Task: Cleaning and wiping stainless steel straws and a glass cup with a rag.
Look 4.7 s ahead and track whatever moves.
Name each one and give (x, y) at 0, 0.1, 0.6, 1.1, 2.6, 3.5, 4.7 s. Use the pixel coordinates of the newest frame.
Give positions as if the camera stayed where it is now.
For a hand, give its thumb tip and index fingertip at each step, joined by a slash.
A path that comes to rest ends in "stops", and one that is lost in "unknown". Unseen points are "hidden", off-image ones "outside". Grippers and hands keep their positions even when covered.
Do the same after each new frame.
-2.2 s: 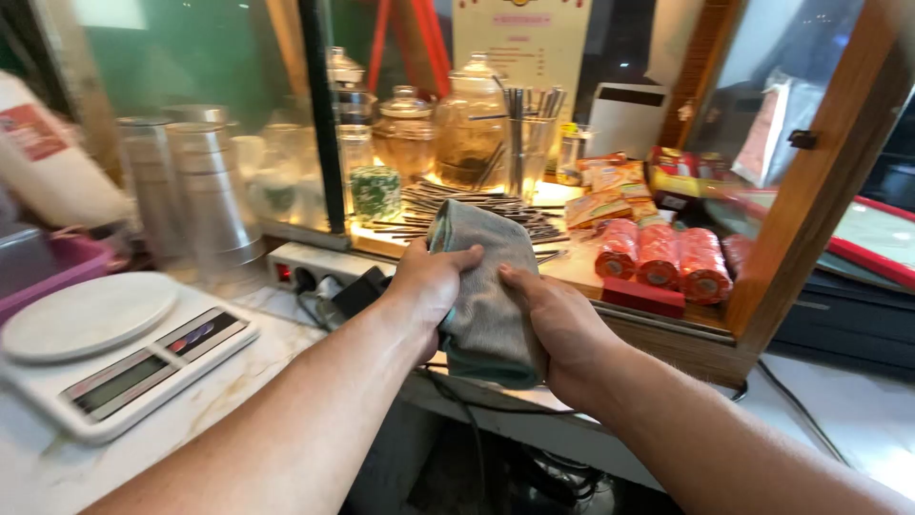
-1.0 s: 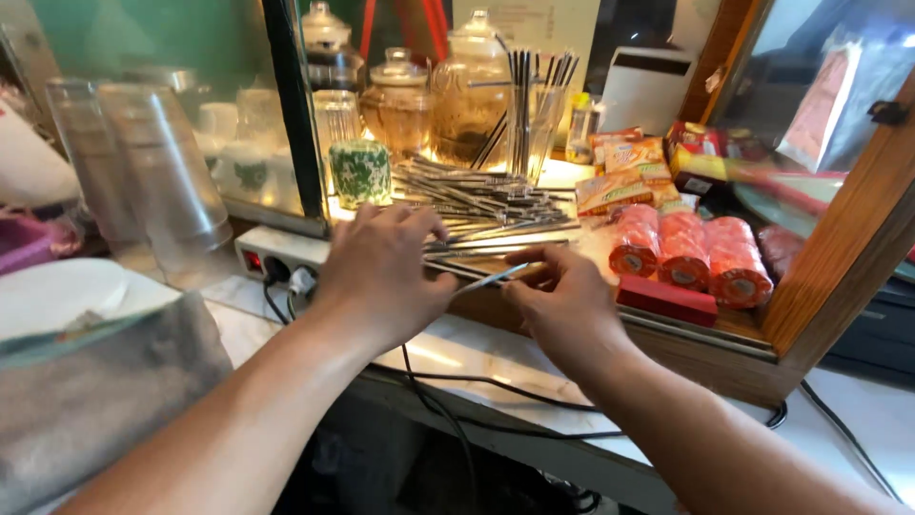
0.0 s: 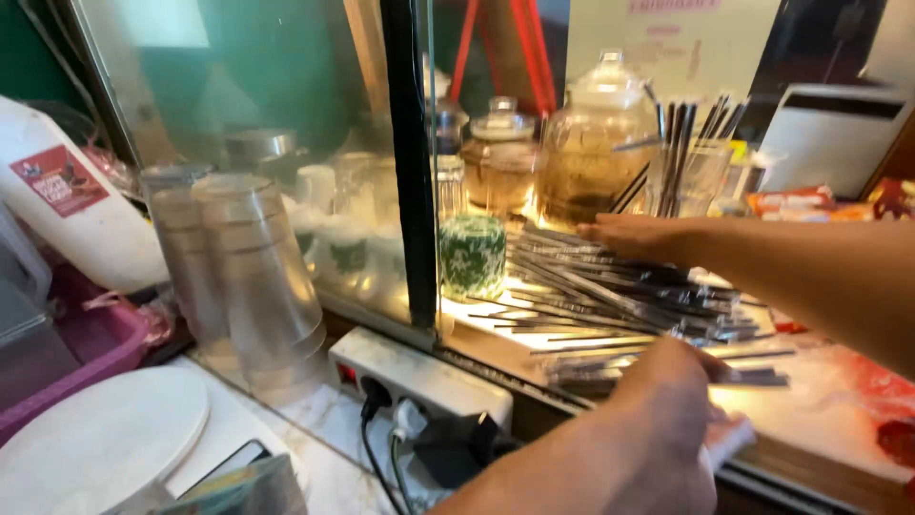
large bundle of wrapped dark straws: (629, 298) (623, 296) (642, 314) (695, 337) (713, 319) (704, 307) (755, 150)
left hand: (800, 427)/(770, 427) (745, 391)/(734, 398) (624, 279)/(644, 284) (637, 278)/(681, 304) (731, 270)/(737, 274) (693, 232)/(715, 243) (871, 39)/(830, 28)
right hand: (581, 228)/(592, 246) (574, 244)/(578, 276) (604, 261)/(599, 296) (641, 276)/(643, 336) (682, 248)/(663, 279) (688, 264)/(662, 266) (823, 107)/(786, 105)

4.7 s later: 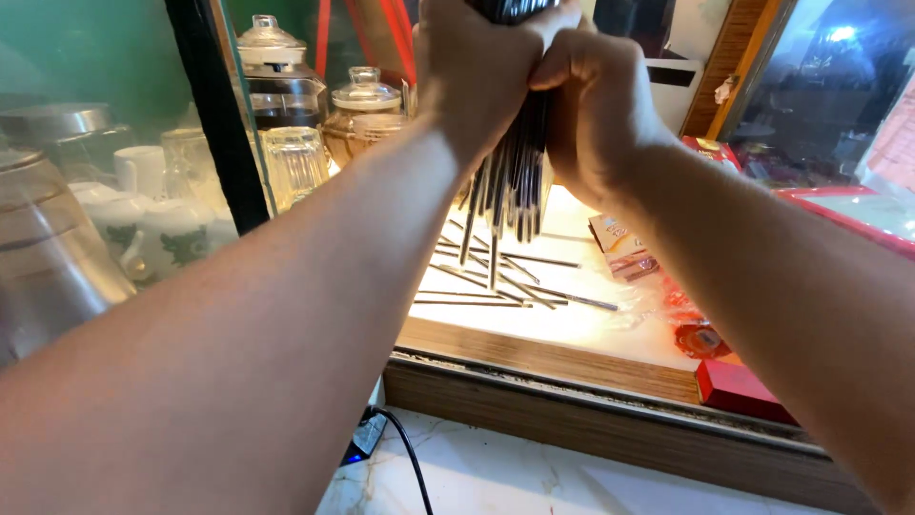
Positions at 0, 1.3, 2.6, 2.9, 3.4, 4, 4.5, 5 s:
large bundle of wrapped dark straws: (515, 107) (487, 119) (402, 201) (400, 181) (393, 199) (397, 172) (410, 177) (325, 333)
handful of wrapped dark straws: (515, 283) (515, 283) (510, 303) (518, 265) (504, 295) (468, 299) (534, 253) (446, 452)
left hand: (572, 9)/outside (547, 133)/(463, 103) (441, 214)/(437, 205) (439, 181)/(440, 177) (428, 205)/(426, 208) (434, 168)/(429, 171) (449, 171)/(444, 175) (374, 272)/(383, 282)
right hand: (552, 69)/(533, 67) (517, 195)/(535, 173) (454, 265)/(482, 232) (472, 242)/(489, 236) (444, 304)/(457, 294) (436, 234)/(436, 245) (478, 208)/(481, 221) (360, 221)/(342, 275)

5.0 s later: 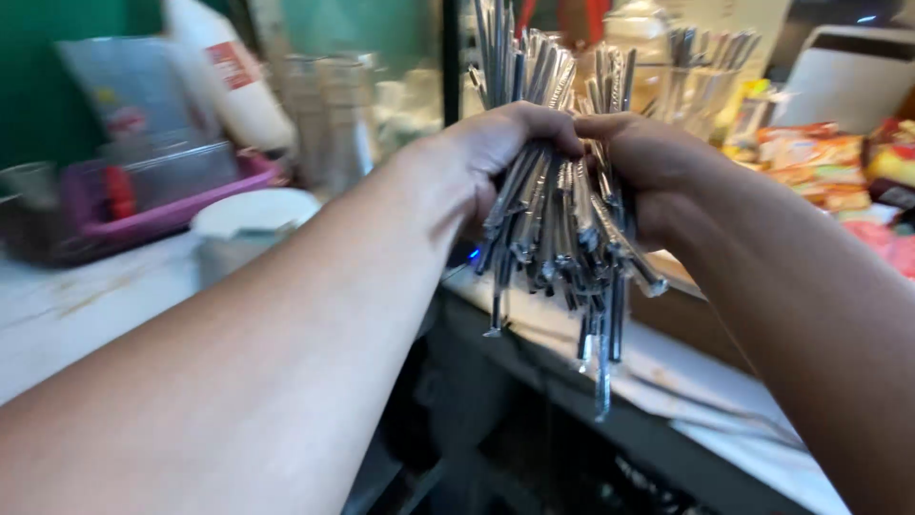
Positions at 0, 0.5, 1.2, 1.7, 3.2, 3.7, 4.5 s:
large bundle of wrapped dark straws: (536, 179) outside hidden hidden hidden hidden hidden
handful of wrapped dark straws: (608, 215) outside outside outside hidden hidden hidden
left hand: (577, 143)/(581, 154) outside unknown
right hand: (572, 118)/(551, 153) outside unknown

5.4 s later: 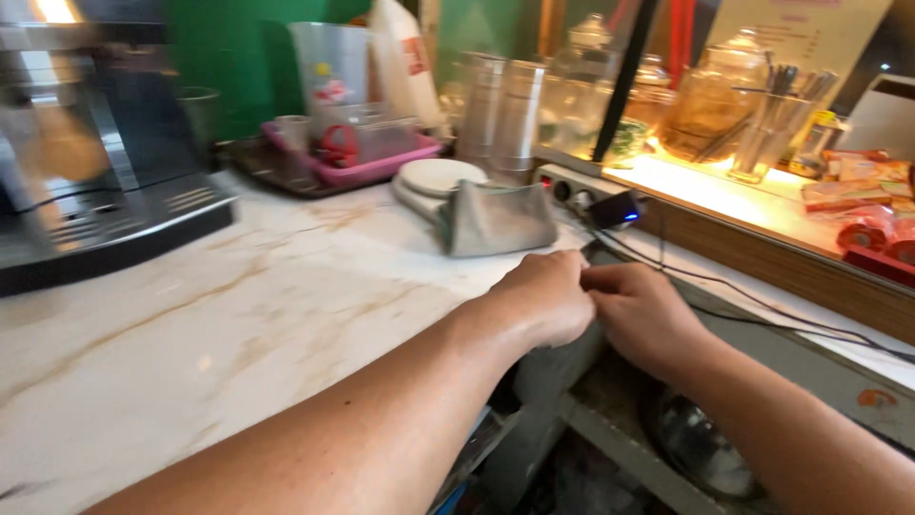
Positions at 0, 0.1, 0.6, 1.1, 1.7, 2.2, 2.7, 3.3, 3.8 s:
tall clear glass cup: (768, 136) (768, 136) (768, 136) (770, 104) (742, 121) (801, 133) (823, 144) (735, 137) (429, 235)
small bunch of dark straws: (768, 114) (768, 114) (768, 114) (768, 114) (751, 124) (797, 135) (816, 142) (714, 135) (410, 204)
single bent straw: hidden hidden hidden hidden hidden (784, 113) (764, 138) hidden hidden
left hand: (574, 301)/(578, 281) (646, 265)/(654, 250) (800, 218)/(786, 192) (807, 235)/(785, 225) (754, 211)/(730, 208) (771, 108)/(762, 118) (750, 111)/(756, 129) (726, 91)/(703, 88) (441, 154)/(435, 151)
right hand: (581, 295)/(564, 283) (643, 259)/(622, 251) (834, 174)/(834, 172) (777, 157)/(793, 158) (757, 173)/(781, 177) (783, 181)/(819, 170) (792, 174)/(818, 179) (711, 145)/(724, 141) (407, 208)/(424, 202)

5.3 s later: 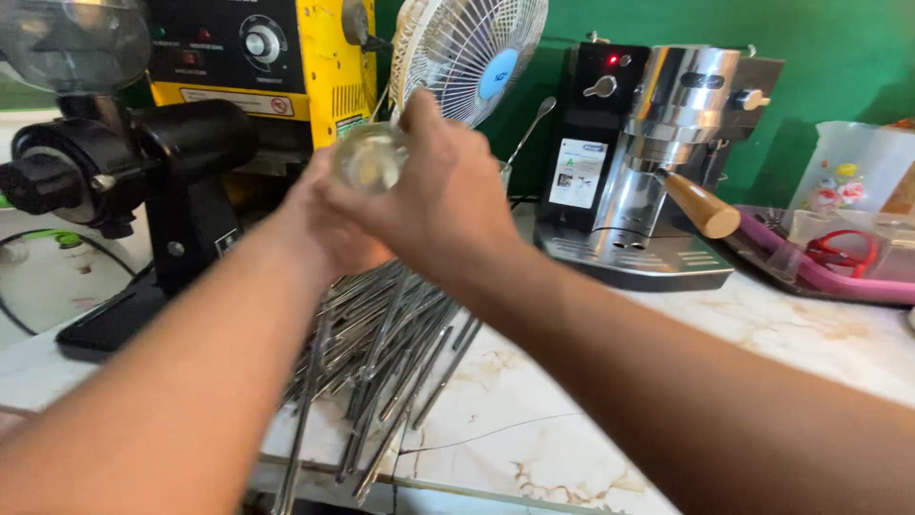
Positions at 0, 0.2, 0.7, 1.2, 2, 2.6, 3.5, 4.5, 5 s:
grey cleaning rag: outside outside outside outside outside outside outside (747, 265) (733, 302)
tall clear glass cup: (375, 160) (292, 207) (111, 238) (369, 269) (670, 289) (741, 315) (724, 312) (711, 327) (704, 354)
left hand: (318, 144)/(396, 151) (270, 128)/(348, 156) (149, 144)/(202, 199) (428, 161)/(422, 214) (644, 181)/(616, 221) (745, 247)/(734, 292) (696, 247)/(758, 287) (689, 258)/(755, 290) (694, 280)/(743, 308)
right hand: (322, 193)/(407, 124) (248, 237)/(348, 180) outside/(146, 173) (364, 230)/(378, 209) (774, 323)/(651, 281) (828, 317)/(751, 321) outside (763, 251)/(750, 261) (740, 296)/(757, 270)

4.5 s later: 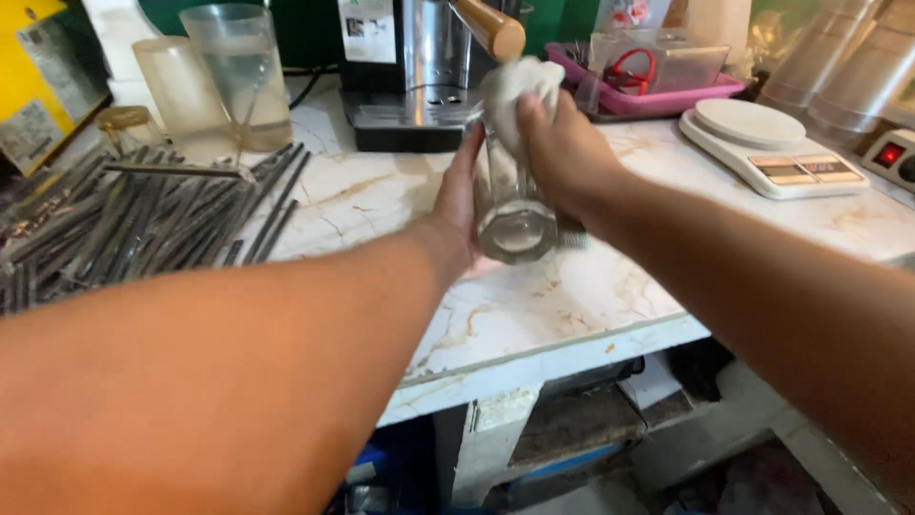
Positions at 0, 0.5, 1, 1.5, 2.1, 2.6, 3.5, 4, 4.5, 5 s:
grey cleaning rag: (526, 114) (511, 160) (553, 142) (495, 150) (538, 130) (494, 149) (545, 150) (524, 159) (560, 150) (586, 157)
tall clear glass cup: (512, 193) (513, 222) (514, 191) (510, 216) (516, 199) (507, 211) (510, 201) (507, 217) (519, 207) (519, 182)
left hand: (477, 121)/(545, 143) (489, 146)/(540, 166) (484, 128)/(554, 166) (478, 146)/(531, 167) (486, 128)/(550, 147) (468, 141)/(527, 151) (486, 129)/(551, 163) (488, 132)/(552, 160) (490, 137)/(549, 188) (497, 125)/(556, 161)
right hand: (541, 96)/(537, 113) (522, 151)/(537, 119) (555, 109)/(528, 124) (511, 147)/(547, 112) (558, 115)/(538, 116) (498, 150)/(508, 105) (566, 126)/(520, 151) (532, 141)/(529, 125) (576, 121)/(544, 171) (605, 112)/(558, 151)

